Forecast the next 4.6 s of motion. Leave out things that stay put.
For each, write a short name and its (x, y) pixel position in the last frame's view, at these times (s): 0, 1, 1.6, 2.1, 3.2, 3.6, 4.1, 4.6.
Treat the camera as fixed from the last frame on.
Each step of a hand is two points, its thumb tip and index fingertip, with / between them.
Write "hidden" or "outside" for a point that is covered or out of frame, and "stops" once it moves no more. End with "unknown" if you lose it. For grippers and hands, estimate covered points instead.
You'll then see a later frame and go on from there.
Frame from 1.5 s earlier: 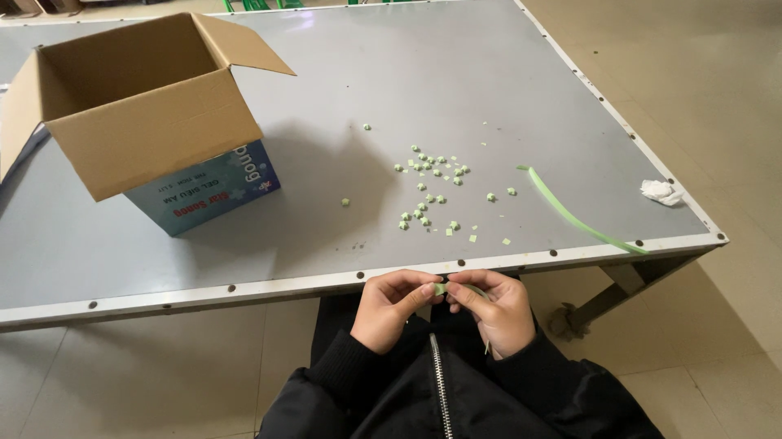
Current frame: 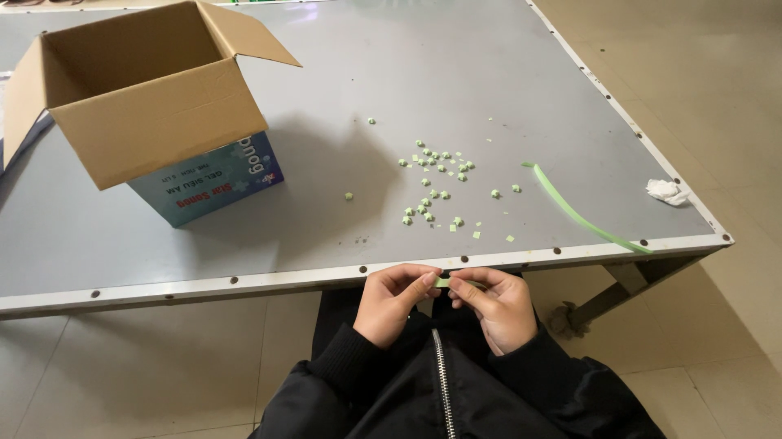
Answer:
left hand: (435, 275)/(439, 269) (437, 275)/(441, 269) (451, 289)/(447, 271) (442, 281)/(441, 267) (443, 287)/(450, 274) (435, 280)/(440, 277) (439, 284)/(441, 279) (441, 286)/(444, 275)

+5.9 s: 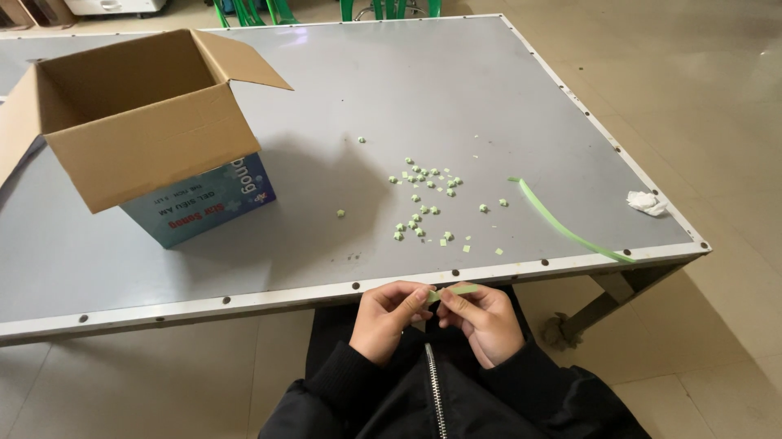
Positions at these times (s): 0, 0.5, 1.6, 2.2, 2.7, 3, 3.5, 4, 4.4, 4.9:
left hand: (425, 293)/(431, 293) (429, 297)/(432, 297) (433, 299)/(437, 292) (434, 298)/(439, 293) (427, 290)/(431, 289) (430, 296)/(435, 292) (441, 303)/(445, 289) (433, 297)/(436, 289) stops
right hand: (445, 294)/(441, 300) (440, 300)/(443, 306) (446, 293)/(444, 305) (441, 296)/(447, 301) (443, 294)/(445, 299) (443, 297)/(440, 299) (446, 289)/(449, 299) (444, 292)/(446, 303) (444, 291)/(445, 307) (437, 308)/(433, 285)

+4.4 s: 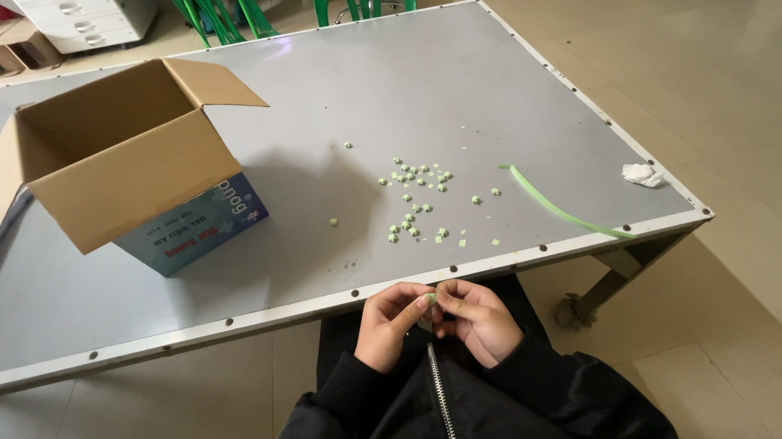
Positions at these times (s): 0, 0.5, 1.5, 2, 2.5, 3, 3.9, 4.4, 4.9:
left hand: (428, 299)/(435, 299) (427, 298)/(423, 291) (433, 301)/(426, 298) (421, 300)/(421, 301) (417, 300)/(425, 304) (428, 307)/(435, 302) (430, 316)/(429, 304) stops
right hand: (437, 290)/(440, 307) (432, 309)/(426, 286) (430, 310)/(433, 302) (431, 311)/(433, 302) (433, 310)/(438, 300) (438, 313)/(442, 301) (435, 322)/(436, 312) (433, 325)/(432, 312) (428, 325)/(431, 314)

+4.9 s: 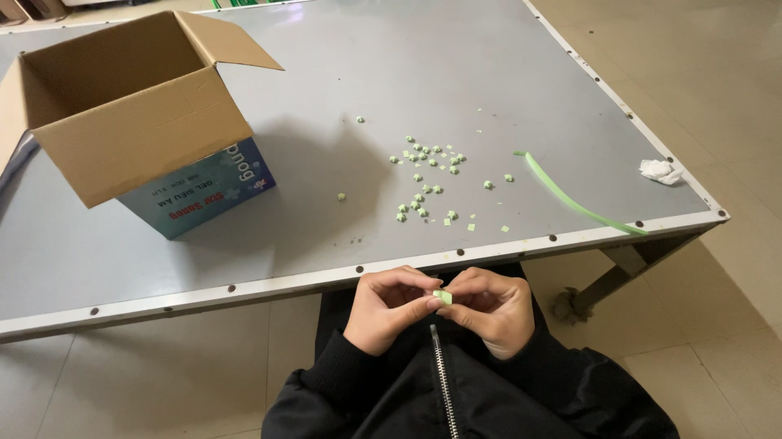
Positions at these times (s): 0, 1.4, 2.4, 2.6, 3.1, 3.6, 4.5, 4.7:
left hand: (439, 302)/(438, 287) (434, 287)/(441, 293) (438, 285)/(436, 289) (439, 286)/(436, 289) (444, 306)/(446, 293) (439, 308)/(444, 298) (435, 306)/(440, 295) (450, 323)/(441, 285)
right hand: (440, 309)/(444, 298) (437, 300)/(445, 288) (449, 287)/(443, 295) stops

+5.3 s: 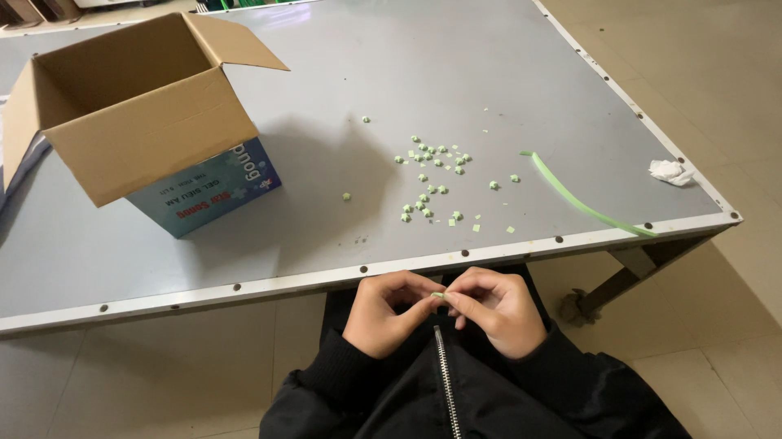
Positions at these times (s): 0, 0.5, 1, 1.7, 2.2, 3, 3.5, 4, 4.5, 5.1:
left hand: (442, 299)/(441, 294) (442, 290)/(441, 288) (433, 292)/(440, 275) (440, 304)/(443, 285) (439, 301)/(440, 290) (443, 303)/(445, 296) (443, 303)/(443, 290) (439, 303)/(440, 293) (439, 295)/(441, 294) (446, 310)/(442, 279)

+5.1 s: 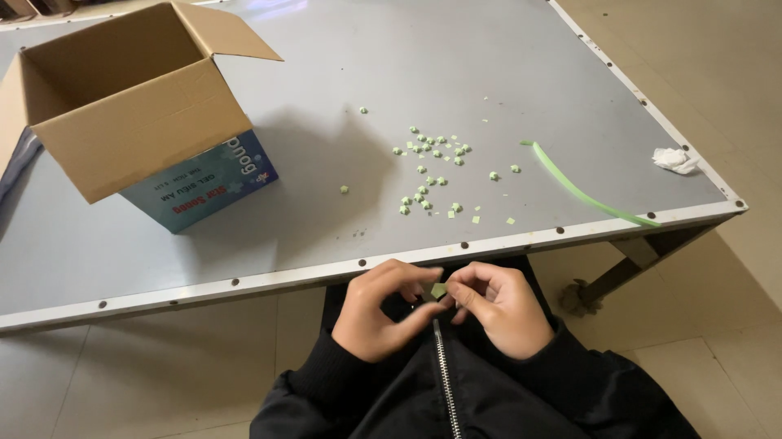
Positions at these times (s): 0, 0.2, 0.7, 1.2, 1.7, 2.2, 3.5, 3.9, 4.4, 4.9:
light green folded paper star: (439, 290) (437, 295) (435, 297) (435, 289) (434, 284) (439, 286) (418, 268) (425, 271) (434, 273) (434, 279)
left hand: (444, 305)/(439, 274) (447, 301)/(446, 286) (437, 294)/(434, 294) (440, 296)/(442, 285) (434, 284)/(434, 287) (437, 288)/(436, 287) (410, 269)/(414, 263) (423, 273)/(411, 251) (427, 278)/(429, 263) (433, 283)/(435, 280)
right hand: (447, 288)/(446, 293) (447, 292)/(443, 299) (444, 291)/(443, 300) (445, 290)/(441, 297) (446, 285)/(441, 292) (445, 286)/(441, 292) (474, 228)/(464, 210) (422, 282)/(426, 265) (430, 280)/(434, 264) (434, 285)/(432, 273)

